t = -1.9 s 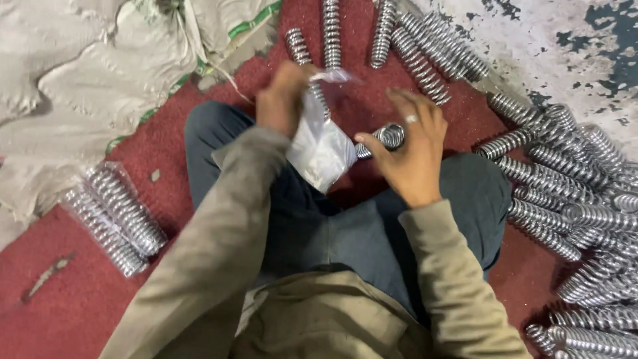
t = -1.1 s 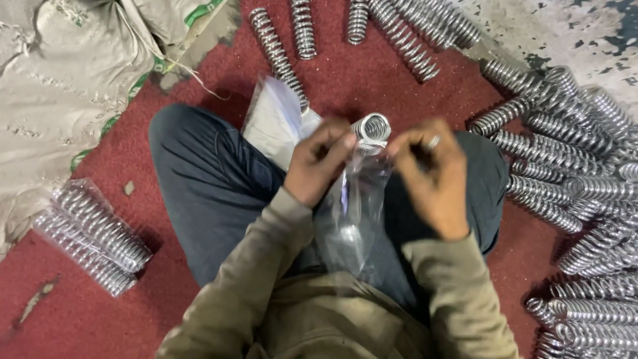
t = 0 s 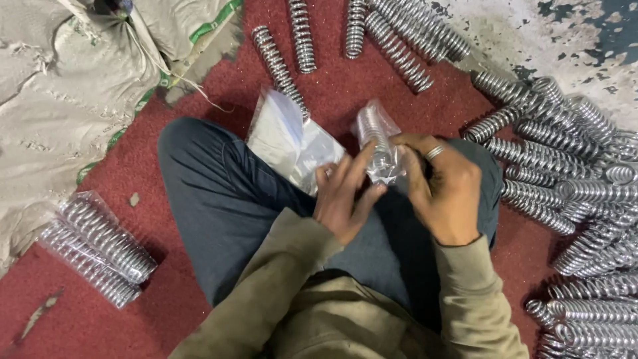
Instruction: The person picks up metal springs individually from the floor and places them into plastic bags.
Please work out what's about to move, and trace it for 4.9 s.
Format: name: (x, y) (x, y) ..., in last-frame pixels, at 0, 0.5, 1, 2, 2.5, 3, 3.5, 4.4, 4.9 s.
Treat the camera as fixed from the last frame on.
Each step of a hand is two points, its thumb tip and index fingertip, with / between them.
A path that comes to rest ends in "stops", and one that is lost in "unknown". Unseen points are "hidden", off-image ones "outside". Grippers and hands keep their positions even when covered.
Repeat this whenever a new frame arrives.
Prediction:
chrome coil spring: (378, 143) (370, 178) (58, 261) (68, 281) stops
clear plastic bag: (378, 143) (370, 178) (58, 261) (68, 281) stops
chrome coil spring: (280, 72) (280, 72) (280, 72) (280, 72) (290, 84) (290, 127) (358, 128) (360, 149) (376, 157)
chrome coil spring: (399, 51) (399, 51) (399, 51) (399, 51) (399, 51) (404, 113) (388, 129) (411, 56) (411, 56)
left hand: (383, 188)/(371, 140) (403, 220)/(403, 161) (116, 267)/(50, 264) (256, 123)/(254, 114) (304, 100)/(288, 70) (268, 91)/(307, 99) (379, 96)/(396, 100) (257, 109)/(248, 104) (362, 202)/(345, 174)
right hand: (399, 155)/(388, 151) (388, 189)/(387, 156) (294, 134)/(294, 124) (262, 126)/(276, 102) (344, 68)/(353, 52) (407, 103)/(401, 110) (415, 172)/(403, 140) (351, 145)/(367, 135) (404, 166)/(396, 172)

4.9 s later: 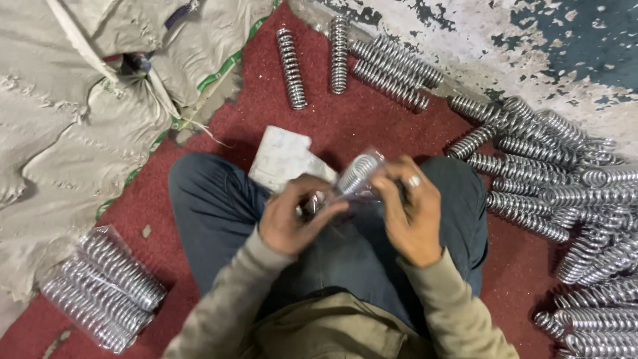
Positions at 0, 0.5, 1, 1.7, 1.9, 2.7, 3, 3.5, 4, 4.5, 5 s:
chrome coil spring: (357, 175) (357, 175) (356, 173) (339, 167) (340, 183) (94, 283) (66, 322) (62, 329) stops
clear plastic bag: (339, 194) (354, 278) (355, 177) (338, 166) (338, 182) (93, 283) (66, 322) (62, 329) stops
chrome coil spring: (390, 86) (390, 86) (390, 86) (390, 86) (390, 86) (390, 86) (390, 86) (377, 110) (360, 151) (366, 150) (366, 150)
clear plastic bag: hidden hidden hidden hidden hidden hidden hidden hidden (259, 130) (340, 261) (393, 251)
left hand: (347, 211)/(328, 187) (351, 224)/(358, 237) (334, 169)/(330, 174) (349, 211)/(330, 178) (361, 213)/(357, 175) (136, 298)/(95, 289) (107, 326)/(65, 336) (276, 152)/(255, 139) (249, 133)/(248, 131) (321, 203)/(326, 205) (370, 209)/(379, 200)
right hand: (375, 174)/(371, 180) (388, 218)/(390, 222) (360, 174)/(363, 176) (353, 203)/(347, 185) (350, 205)/(348, 211) (286, 267)/(271, 245) (394, 110)/(409, 84) (385, 121)/(395, 105) (342, 148)/(358, 115) (366, 192)/(366, 195) (401, 195)/(398, 200)

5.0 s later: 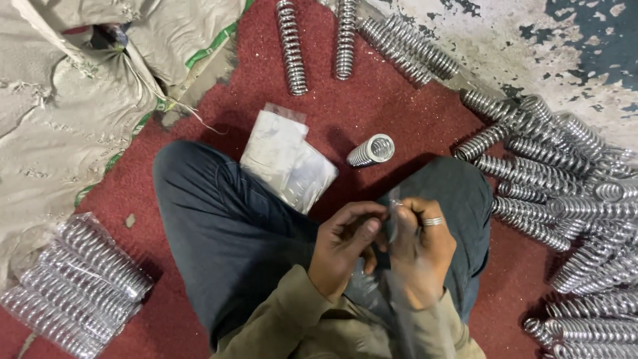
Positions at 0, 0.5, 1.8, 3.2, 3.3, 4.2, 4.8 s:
chrome coil spring: (371, 151) (371, 151) (366, 159) (27, 314) (17, 356) stops
clear plastic bag: (394, 274) (372, 248) (366, 160) (28, 314) (17, 356) stops
chrome coil spring: (489, 108) (489, 108) (489, 108) (489, 108) (481, 116) (376, 169) (411, 175)
clear plastic bag: hidden hidden hidden hidden hidden (326, 153) (364, 276)
left hand: (372, 223)/(382, 212) (360, 219)/(363, 227) (367, 205)/(353, 165) (50, 306)/(20, 338) (93, 260)/(61, 258) (306, 136)/(307, 136) (378, 210)/(384, 209)
right hand: (406, 209)/(403, 212) (404, 206)/(397, 216) (372, 190)/(366, 179) (479, 130)/(481, 110) (498, 133)/(502, 108) (347, 167)/(359, 125) (406, 209)/(408, 213)

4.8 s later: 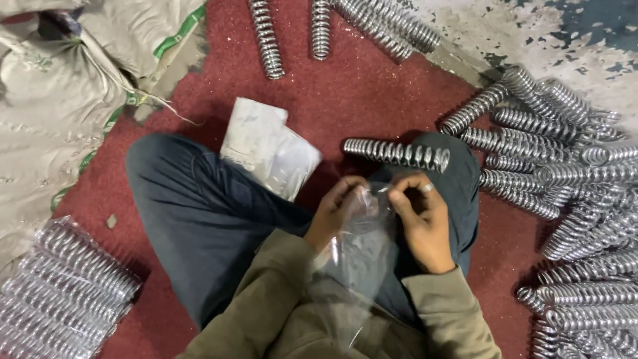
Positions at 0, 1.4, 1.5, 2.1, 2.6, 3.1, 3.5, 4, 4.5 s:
chrome coil spring: (396, 154) (345, 132) (351, 135) (335, 144) (344, 163) (280, 193) (78, 214) (101, 246) (101, 246)
clear plastic bag: (354, 259) (344, 136) (347, 138) (334, 143) (343, 162) (281, 192) (79, 214) (101, 246) (101, 246)
left hand: (365, 192)/(371, 190) (324, 138)/(320, 139) (335, 154)/(322, 138) (340, 187)/(318, 156) (353, 165)/(348, 171) (269, 213)/(251, 191) (129, 233)/(36, 215) (145, 183)/(143, 153) (195, 130)/(193, 120)
right hand: (393, 190)/(395, 193) (356, 146)/(363, 145) (363, 149)/(368, 147) (344, 170)/(338, 158) (336, 178)/(339, 142) (308, 219)/(279, 187) (408, 206)/(411, 184) unknown

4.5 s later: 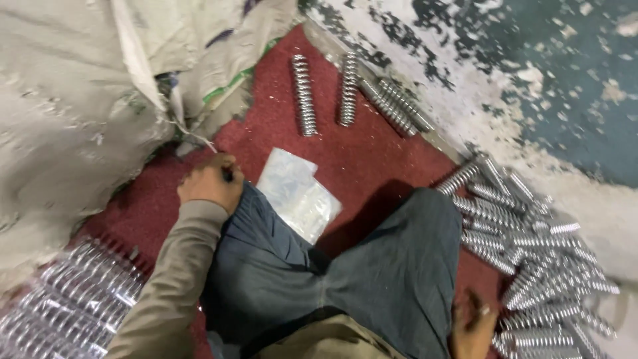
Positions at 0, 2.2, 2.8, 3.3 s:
chrome coil spring: (304, 95) (354, 250) (363, 191) (363, 134)
chrome coil spring: (348, 90) (375, 246) (378, 164) (379, 118)
left hand: (241, 173)/(235, 163) (381, 233)/(384, 202) (316, 206)/(301, 174) (252, 178)/(248, 174)

